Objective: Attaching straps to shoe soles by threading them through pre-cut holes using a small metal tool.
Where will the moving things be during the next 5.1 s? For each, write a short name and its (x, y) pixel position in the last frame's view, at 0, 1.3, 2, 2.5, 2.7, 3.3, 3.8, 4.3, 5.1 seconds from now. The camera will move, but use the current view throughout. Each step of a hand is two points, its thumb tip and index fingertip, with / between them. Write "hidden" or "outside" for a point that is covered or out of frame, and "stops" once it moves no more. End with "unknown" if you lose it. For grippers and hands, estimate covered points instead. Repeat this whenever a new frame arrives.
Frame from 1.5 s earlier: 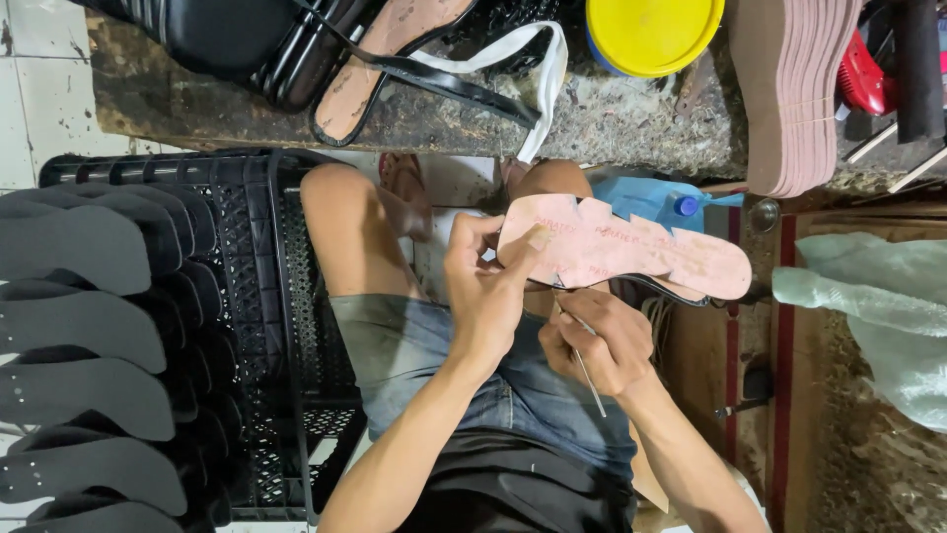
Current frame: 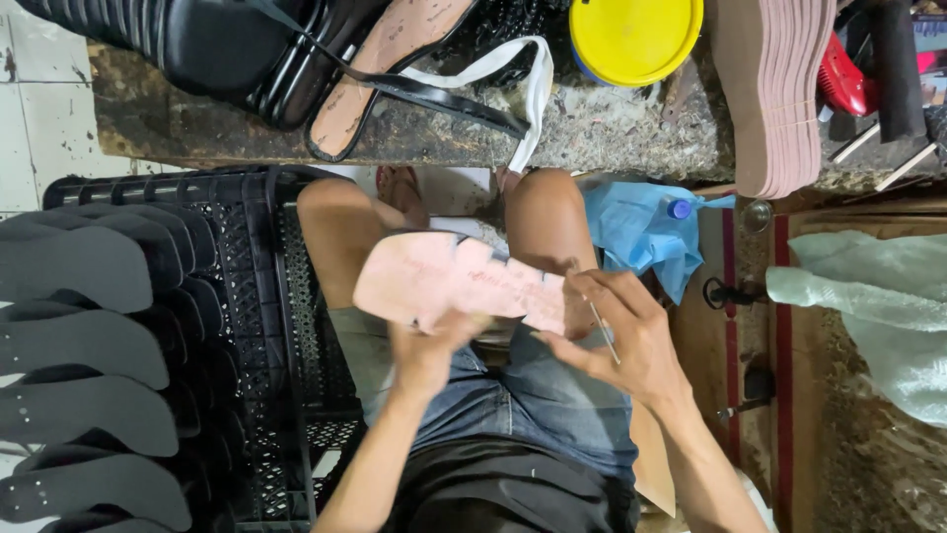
pink notched sole template: (466, 284) (438, 348) (501, 250) (500, 247) (462, 276) (467, 352) (474, 362) (471, 365) (448, 72)
thin metal tool: (602, 329) (644, 330) (579, 359) (584, 357) (653, 336) (664, 355) (669, 365) (667, 365) (639, 244)
black-edged tan insole: (496, 318) (448, 316) (486, 292) (484, 289) (464, 227) (477, 323) (484, 337) (482, 338) (456, 161)
left hand: (486, 313)/(457, 276) (499, 357)/(490, 340) (547, 245)/(496, 218) (548, 249)/(491, 213) (556, 301)/(516, 258) (537, 361)/(540, 343) (556, 372)/(564, 358) (558, 375)/(566, 363) (555, 171)/(530, 121)
right hand: (542, 329)/(569, 280) (575, 326)/(586, 327) (564, 299)/(555, 317) (564, 302)/(559, 321) (593, 303)/(602, 314) (592, 348)/(613, 353) (595, 359)/(616, 362) (591, 359)/(614, 364) (564, 230)/(626, 145)

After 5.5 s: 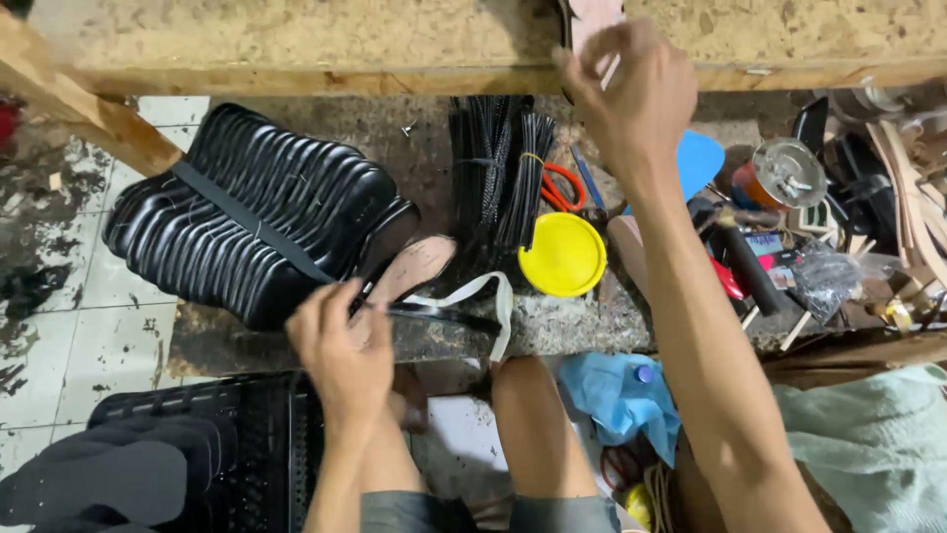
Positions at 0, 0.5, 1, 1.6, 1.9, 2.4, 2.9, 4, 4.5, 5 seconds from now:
pink notched sole template: (595, 21) (583, 13) (472, 226) (525, 465) (504, 491) (500, 488) (496, 495) outside (500, 530) (582, 434)
thin metal tool: (610, 71) (600, 50) (569, 341) outside outside outside outside (591, 501) (608, 507) outside
black-edged tan insole: (570, 22) (567, 59) (590, 84) hidden hidden hidden hidden hidden hidden hidden
black-edged tan insole: (397, 281) (397, 281) (378, 279) (537, 525) (500, 522) (495, 526) (496, 454) (492, 515) (494, 504) (624, 462)
left hand: (379, 303)/(358, 282) (297, 322)/(250, 308) (327, 362)/(316, 360) (464, 481)/(450, 452) (446, 479)/(432, 452) (467, 497)/(442, 459) (462, 503)/(444, 474) outside outside/(447, 521) (518, 427)/(488, 417)
right hand: (561, 51)/(592, 73) (561, 24)/(593, 53) (525, 317)/(544, 284) outside/(591, 491) outside/(567, 518) outside/(565, 501) outside/(561, 501) (546, 511)/(552, 510) (561, 511)/(570, 510) (535, 493)/(532, 504)

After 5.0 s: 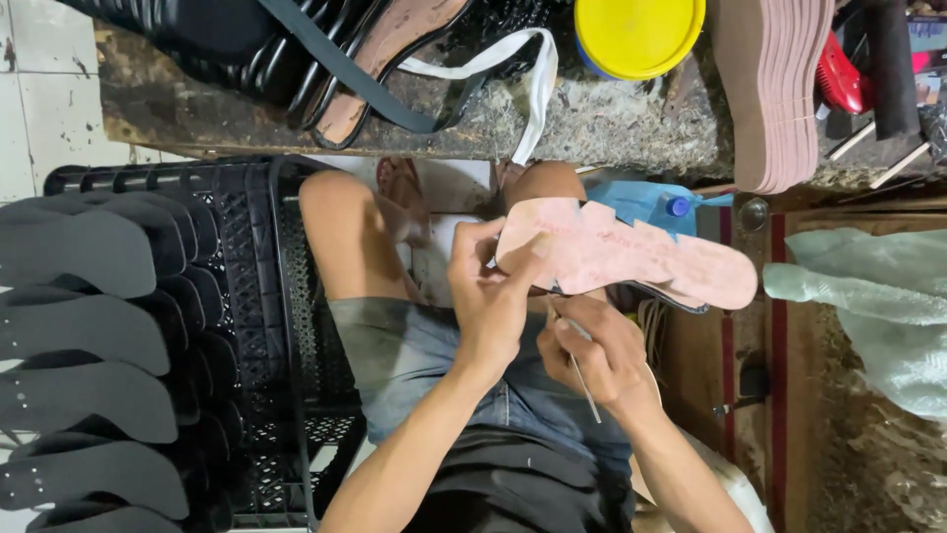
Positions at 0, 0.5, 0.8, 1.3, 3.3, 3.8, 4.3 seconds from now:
pink notched sole template: (624, 255) (619, 252) (599, 258) (505, 270) (470, 288) (508, 250) (504, 250)
thin metal tool: (577, 370) (577, 360) (587, 350) (607, 302) (638, 389) (596, 362) (592, 363)
black-edged tan insole: (651, 293) (652, 290) (603, 298) (512, 306) (539, 324) (493, 296) (490, 295)
left hand: (545, 239)/(506, 226) (540, 237)/(505, 221) (521, 245)/(489, 224) (444, 263)/(417, 245) (522, 311)/(497, 266) (562, 243)/(507, 212) (562, 250)/(504, 210)
right hand: (558, 312)/(554, 323) (563, 309)/(554, 318) (571, 309)/(567, 318) (582, 312)/(596, 266) (582, 354)/(593, 354) (581, 307)/(574, 319) (575, 311)/(568, 320)

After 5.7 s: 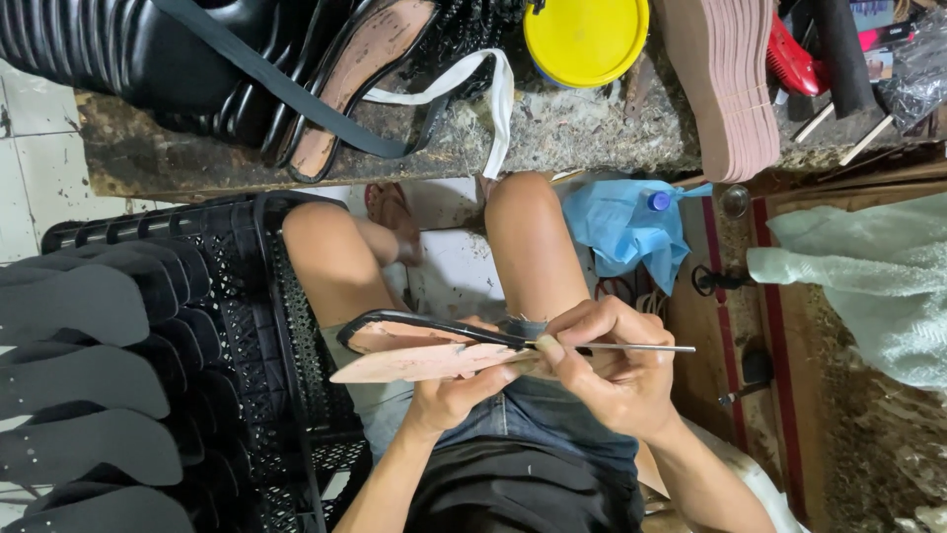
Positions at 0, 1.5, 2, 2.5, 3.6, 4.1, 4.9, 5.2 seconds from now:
pink notched sole template: (436, 361) (412, 233) outside outside outside outside (354, 9) (497, 111)
thin metal tool: (614, 346) (552, 305) outside outside (376, 5) (383, 38) (539, 179) (604, 241)
black-edged tan insole: (444, 332) (447, 291) outside outside outside outside hidden hidden
black-edged tan insole: hidden hidden hidden hidden hidden hidden (247, 115) (393, 183)
small stack of black-edged insoles: hidden hidden hidden hidden hidden hidden (273, 165) (412, 224)
long black rubber band: (289, 92) (289, 92) (289, 92) outside (128, 43) (141, 156) stops
left hand: (514, 361)/(506, 354) (491, 270)/(481, 246) (426, 104)/(427, 62) (236, 37)/(204, 7) (156, 19)/(121, 8) (208, 82)/outside (247, 190)/(224, 171) (355, 240)/(366, 233)
right hand: (544, 341)/(559, 345) (506, 316)/(532, 250) outside outside (304, 12)/outside (318, 42)/outside (469, 185)/(498, 106) (555, 240)/(576, 188)

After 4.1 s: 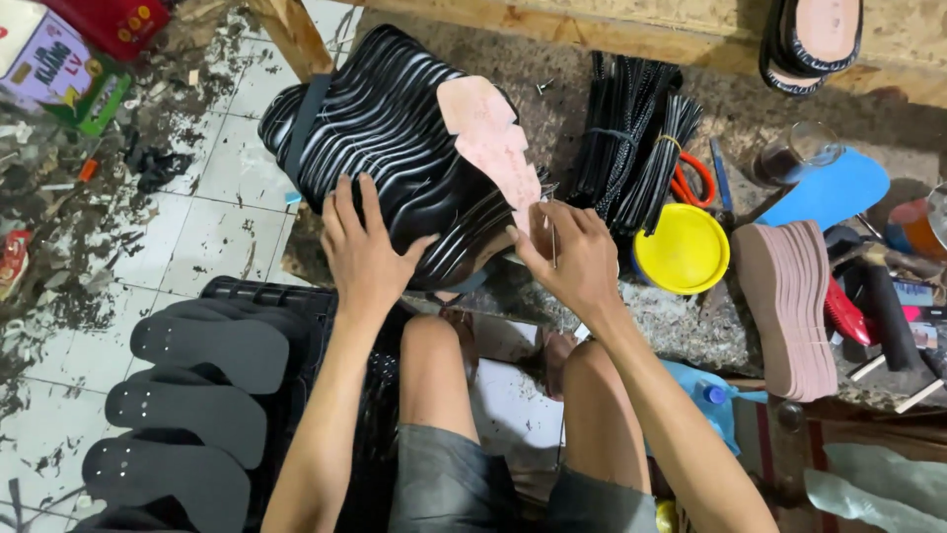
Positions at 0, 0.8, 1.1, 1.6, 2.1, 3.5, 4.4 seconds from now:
pink notched sole template: (496, 145) (565, 243) (624, 311) (547, 458) (540, 466) (550, 476) (546, 508)
thin metal tool: (552, 244) (659, 371) (692, 427) (650, 517) (633, 510) (670, 510) (651, 485)
black-edged tan insole: hidden (467, 276) (533, 336) (540, 492) (527, 430) (552, 442) (544, 487)
small stack of black-edged insoles: hidden (495, 318) (552, 374) (567, 430) stops
left hand: (423, 238)/(363, 181) (443, 319)/(444, 307) (493, 370)/(503, 368) (477, 477)/(475, 446) (472, 467)/(475, 435) (507, 479)/(485, 448) (515, 520)/(500, 496)
right hand: (511, 238)/(537, 213) (606, 360)/(639, 316) (651, 414)/(673, 379) (611, 521)/(614, 480) (599, 519)/(613, 484) (629, 484)/(617, 469) (602, 489)/(607, 491)

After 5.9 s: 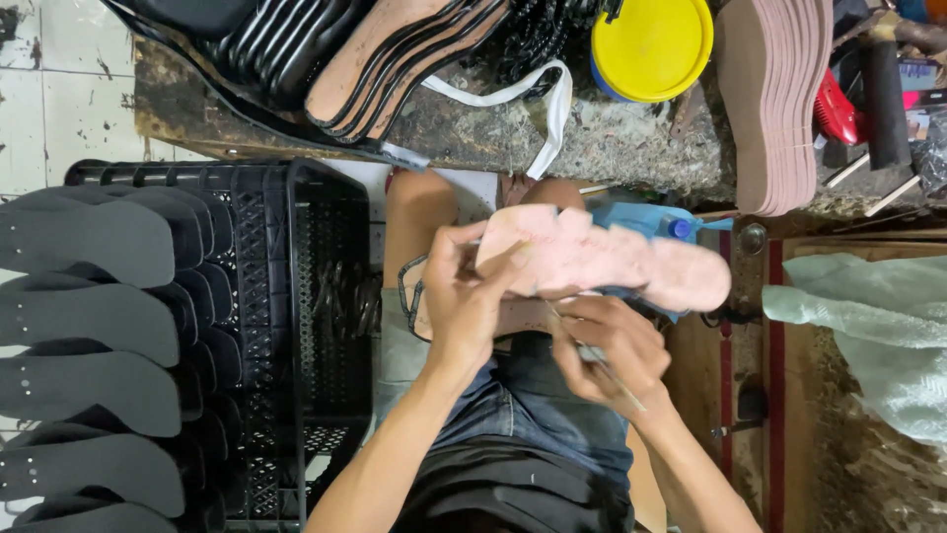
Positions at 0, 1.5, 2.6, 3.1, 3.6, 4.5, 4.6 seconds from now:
pink notched sole template: (599, 259) (428, 356) (463, 302) (503, 260) (499, 258) (458, 375) (459, 376)
thin metal tool: (604, 367) (668, 377) (624, 394) (585, 370) (583, 368) (681, 381) (682, 377)
black-edged tan insole: (607, 295) (437, 318) (511, 328) (490, 305) (486, 303) (460, 344) (461, 345)
left hand: (523, 250)/(487, 227) (509, 360)/(499, 340) (525, 318)/(510, 290) (565, 260)/(516, 226) (555, 256)/(508, 223) (536, 385)/(526, 342) (540, 384)/(530, 342)
right hand: (566, 313)/(560, 323) (604, 368)/(597, 347) (575, 371)/(595, 373) (567, 318)/(568, 338) (567, 318)/(562, 334) (604, 366)/(628, 371) (606, 368)/(626, 372)

